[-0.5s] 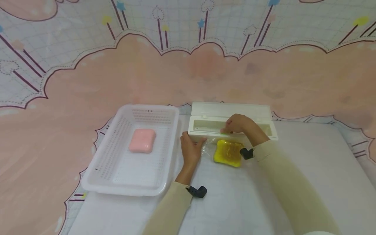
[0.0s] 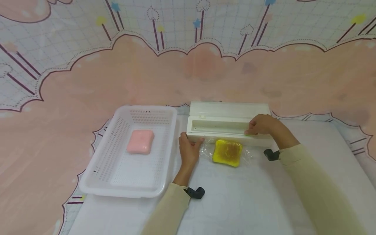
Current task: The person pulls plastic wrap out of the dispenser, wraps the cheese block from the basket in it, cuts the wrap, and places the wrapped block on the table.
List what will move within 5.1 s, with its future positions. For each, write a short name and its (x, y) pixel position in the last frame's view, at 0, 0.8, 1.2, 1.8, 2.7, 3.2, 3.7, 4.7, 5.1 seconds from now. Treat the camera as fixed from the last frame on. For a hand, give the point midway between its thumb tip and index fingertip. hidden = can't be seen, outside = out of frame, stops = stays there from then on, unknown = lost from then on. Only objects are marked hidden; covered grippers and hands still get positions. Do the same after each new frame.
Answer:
yellow cheese block in plastic wrap: (227, 153) (227, 153) (227, 153) (225, 152) (226, 171) (226, 179) (229, 176) stops
green slide cutter: (247, 134) (271, 136) stops
left hand: (192, 136) (191, 136) (190, 140) (208, 145) (215, 159) (214, 169) (214, 176) (221, 190) (221, 182)
right hand: (245, 133) (270, 137) (258, 150) (235, 153) (231, 157) (222, 163) (233, 171) (232, 193) (231, 183)

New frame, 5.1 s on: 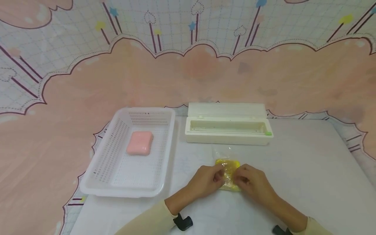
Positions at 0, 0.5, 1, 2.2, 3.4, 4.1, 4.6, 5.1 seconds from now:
left hand: (220, 180) (221, 188) (220, 193) (219, 169) (220, 175) (221, 179) (221, 178) (221, 190)
right hand: (230, 181) (228, 186) (229, 190) (230, 175) (233, 168) (231, 168) (232, 199) (230, 186)

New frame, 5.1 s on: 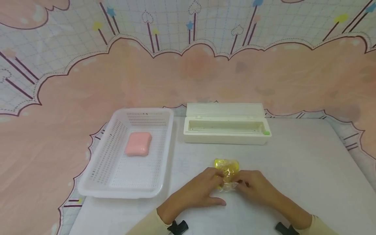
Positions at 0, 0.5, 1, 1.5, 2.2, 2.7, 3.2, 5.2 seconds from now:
yellow cheese block in plastic wrap: (227, 174) (225, 174) (226, 174) (225, 175) (226, 175) (226, 181) (229, 184) (294, 158)
left hand: (220, 190) (219, 180) (217, 185) (218, 183) (214, 185) (216, 180) (221, 175) (285, 167)
right hand: (229, 186) (227, 179) (228, 187) (225, 188) (226, 188) (226, 179) (231, 173) (303, 152)

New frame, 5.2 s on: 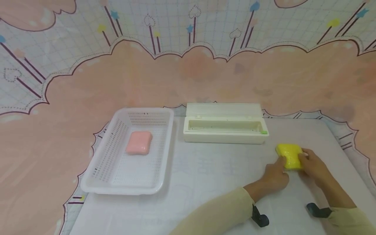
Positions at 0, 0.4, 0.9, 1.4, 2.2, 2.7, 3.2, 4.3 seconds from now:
clear plastic wrap sheet: hidden hidden hidden hidden (224, 131) (225, 127) (227, 125) (230, 117)
left hand: (281, 165) (278, 165) (241, 169) (207, 133) (196, 129) (195, 125) (194, 118) (191, 106)
right hand: (299, 151) (300, 151) (296, 144) (248, 132) (245, 133) (248, 127) (254, 123) (265, 105)

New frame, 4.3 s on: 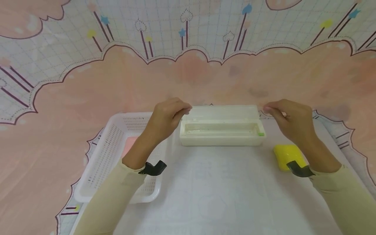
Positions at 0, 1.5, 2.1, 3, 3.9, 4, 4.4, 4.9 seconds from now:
clear plastic wrap sheet: (225, 120) (225, 166) (224, 176) stops
left hand: (186, 110) (181, 191) (184, 212) (188, 213) (190, 209) (189, 207) (189, 202) (192, 202)
right hand: (261, 107) (266, 194) (253, 222) (248, 225) (253, 200) (251, 197) (248, 201) (246, 193)

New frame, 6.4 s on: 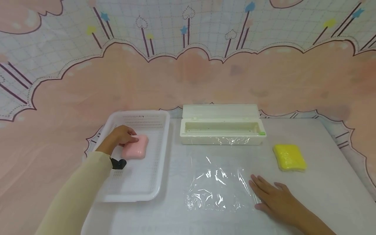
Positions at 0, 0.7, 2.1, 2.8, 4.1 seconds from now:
pink cheese block: (135, 147) (137, 142) (228, 184) stops
clear plastic wrap sheet: (222, 176) (222, 176) (222, 176) (222, 176) (227, 171)
left hand: (133, 138) (129, 135) (215, 188) (215, 188) (195, 195)
right hand: (246, 195) (246, 194) (247, 194) (251, 188) (255, 197)

